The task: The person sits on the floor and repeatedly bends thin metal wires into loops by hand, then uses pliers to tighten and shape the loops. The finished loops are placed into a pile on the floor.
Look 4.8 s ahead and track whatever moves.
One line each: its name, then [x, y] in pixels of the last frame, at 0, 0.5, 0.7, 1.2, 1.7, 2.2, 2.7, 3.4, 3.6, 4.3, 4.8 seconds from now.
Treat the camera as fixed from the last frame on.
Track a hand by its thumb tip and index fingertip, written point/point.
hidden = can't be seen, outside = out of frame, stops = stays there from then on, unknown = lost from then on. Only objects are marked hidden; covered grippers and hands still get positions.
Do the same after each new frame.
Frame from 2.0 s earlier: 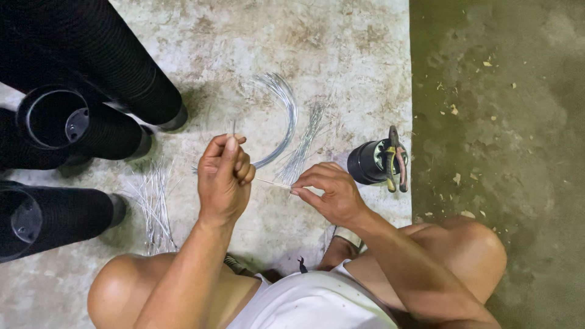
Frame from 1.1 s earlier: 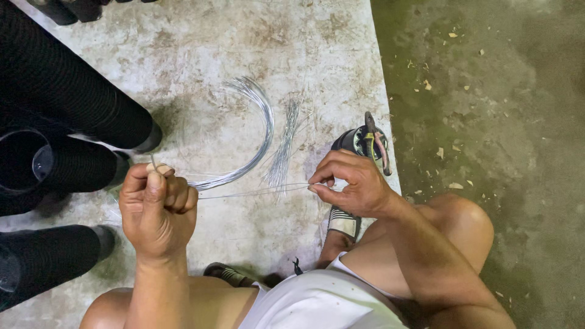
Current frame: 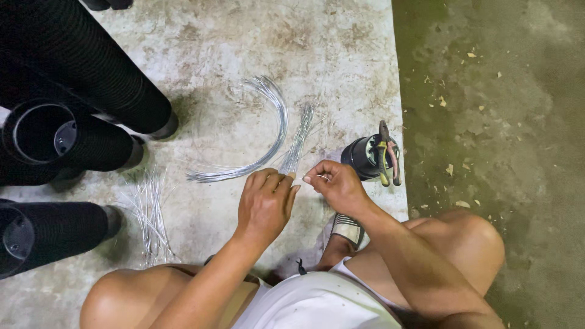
long thin metal wire: [298, 181] [295, 189] [295, 186] [296, 187] [293, 190] [289, 188] [275, 184] [286, 188] [284, 187] [282, 180] [293, 190]
left hand: [296, 187]/[290, 174] [296, 187]/[296, 187] [292, 184]/[294, 183] [292, 185]/[293, 185] [292, 193]/[288, 197] [292, 194]/[293, 205] [291, 200]/[287, 203] [291, 203]/[290, 214] [291, 202]/[291, 213] [297, 204]/[292, 214] [291, 197]/[288, 184]
right hand: [306, 179]/[308, 181] [304, 189]/[302, 191] [305, 187]/[298, 187] [302, 188]/[300, 191] [300, 195]/[297, 194] [301, 198]/[303, 195] [306, 196]/[304, 203] [307, 209]/[303, 202] [303, 209]/[300, 198] [304, 203]/[303, 202] [307, 198]/[307, 192]

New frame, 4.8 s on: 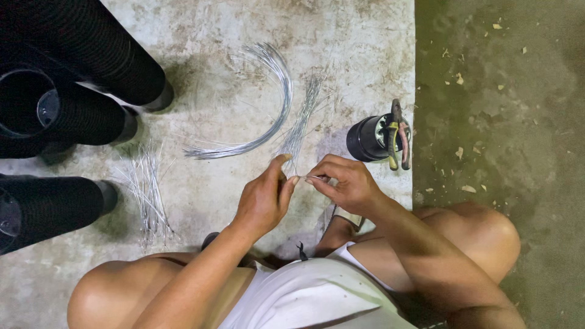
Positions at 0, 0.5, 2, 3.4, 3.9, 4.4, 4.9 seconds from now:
long thin metal wire: [297, 175] [309, 182] [255, 109] [257, 97] [260, 100] [269, 113] [275, 137]
short straight metal wire: hidden hidden hidden [291, 119] [287, 122] [283, 117] [278, 126]
left hand: [295, 182]/[292, 168] [307, 183]/[296, 186] [264, 155]/[270, 149] [251, 146]/[261, 143] [253, 145]/[264, 142] [267, 155]/[278, 151] [273, 159]/[285, 152]
right hand: [312, 184]/[312, 178] [324, 166]/[339, 177] [294, 177]/[294, 174] [290, 198]/[289, 197] [299, 192]/[298, 192] [294, 186]/[293, 186] [282, 187]/[282, 189]

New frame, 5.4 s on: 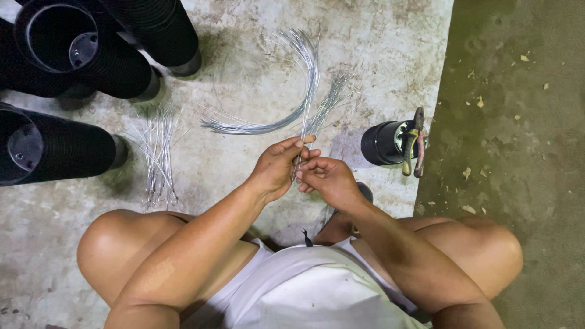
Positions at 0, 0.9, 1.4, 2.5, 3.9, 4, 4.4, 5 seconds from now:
long thin metal wire: [304, 119] [348, 145] [352, 146] [264, 168] [258, 183] [257, 170] [266, 168] [253, 178]
short straight metal wire: [307, 114] [351, 144] [354, 144] hidden hidden hidden hidden hidden
left hand: [300, 143]/[313, 140] [314, 178]/[322, 186] [312, 179]/[319, 189] [325, 154]/[326, 145] [316, 150]/[317, 144] [317, 151]/[318, 145] [328, 176]/[330, 172] [320, 157]/[319, 152]
right hand: [302, 173]/[299, 173] [405, 102]/[383, 95] [399, 106]/[394, 112] [333, 147]/[332, 150] [324, 165]/[326, 160] [328, 168]/[328, 161] [343, 162]/[342, 158] [330, 172]/[330, 168]

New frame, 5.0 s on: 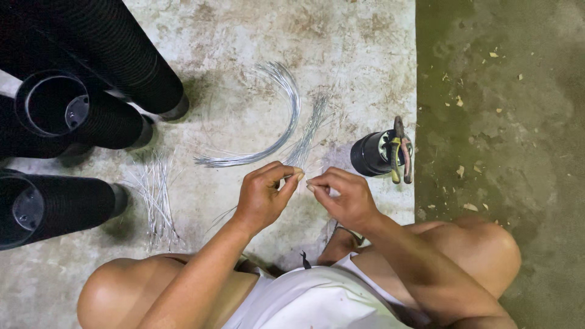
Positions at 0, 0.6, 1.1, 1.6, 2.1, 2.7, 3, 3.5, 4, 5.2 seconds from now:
long thin metal wire: [238, 207] [247, 206] [283, 189] [284, 190] [290, 197] [284, 183] [284, 186] [288, 196] [289, 192] [286, 188]
left hand: [300, 178]/[299, 174] [312, 199]/[312, 194] [298, 181]/[300, 177] [303, 184]/[303, 179] [308, 199]/[308, 198] [299, 179]/[301, 175] [300, 179]/[301, 174] [307, 192]/[306, 190] [306, 191]/[307, 191] [302, 184]/[301, 185]
right hand: [313, 191]/[312, 187] [321, 187]/[319, 188] [311, 187]/[306, 189] [319, 190]/[320, 185] [322, 189]/[321, 187] [311, 186]/[309, 187] [311, 190]/[315, 185] [318, 187]/[317, 183] [316, 183]/[312, 186] [314, 193]/[313, 174]

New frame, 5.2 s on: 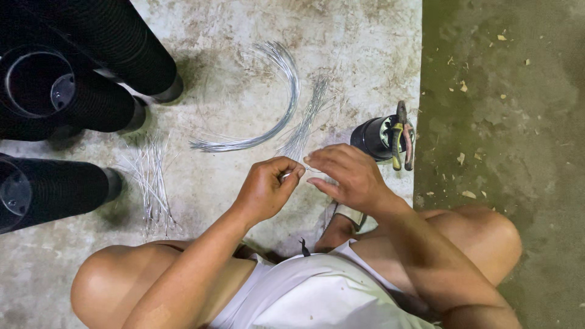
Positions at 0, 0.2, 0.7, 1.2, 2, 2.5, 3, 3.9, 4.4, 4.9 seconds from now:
long thin metal wire: [285, 175] [288, 173] [287, 184] [245, 188] [246, 184] [292, 168] [262, 136] [271, 77] [304, 61] [297, 83]
pliers with yellow and pink handles: [402, 132] [402, 132] [402, 132] [402, 132] [402, 132] [402, 132] [402, 132] [400, 130] [336, 134] [289, 179]
left hand: [301, 172]/[300, 172] [300, 173]/[300, 174] [304, 179]/[300, 178] [299, 194]/[303, 186] [300, 187]/[301, 180] [287, 171]/[285, 167] [304, 163]/[306, 161] [277, 161]/[275, 154] [262, 158]/[262, 152] [260, 163]/[260, 161]
right hand: [313, 181]/[312, 161] [309, 179]/[310, 168] [314, 173]/[315, 176] [316, 177]/[318, 183] [319, 177]/[316, 182] [332, 167]/[330, 167] [306, 163]/[302, 166] [395, 155]/[419, 143] [342, 157]/[343, 163] [308, 197]/[304, 192]

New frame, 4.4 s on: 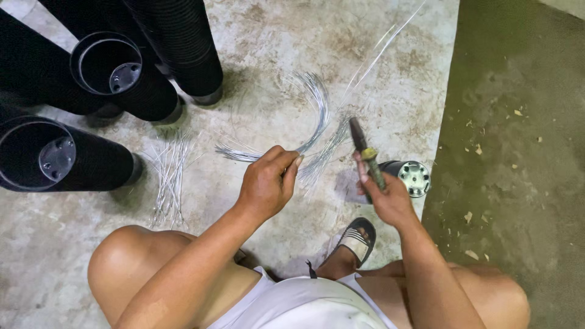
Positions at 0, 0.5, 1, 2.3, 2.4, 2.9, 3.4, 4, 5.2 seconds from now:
long thin metal wire: [358, 82] [345, 101] [343, 107] [342, 104] [342, 104] [344, 96] [354, 103] [353, 91] [300, 151]
pliers with yellow and pink handles: [368, 154] [326, 186] [326, 186] [329, 189] [328, 189] [331, 190] [330, 192] [333, 188] [323, 187]
left hand: [297, 162]/[298, 157] [294, 166]/[293, 164] [293, 167]/[291, 165] [293, 165]/[299, 171] [293, 165]/[299, 171] [294, 166]/[301, 172] [295, 167]/[303, 175] [303, 163]/[307, 170] [295, 164]/[291, 167]
right hand: [364, 179]/[362, 184] [329, 209]/[325, 203] [331, 208]/[333, 203] [330, 211]/[321, 192] [328, 211]/[323, 198] [330, 215]/[321, 197] [329, 214]/[321, 197] [331, 205]/[329, 195] [323, 213]/[316, 196]

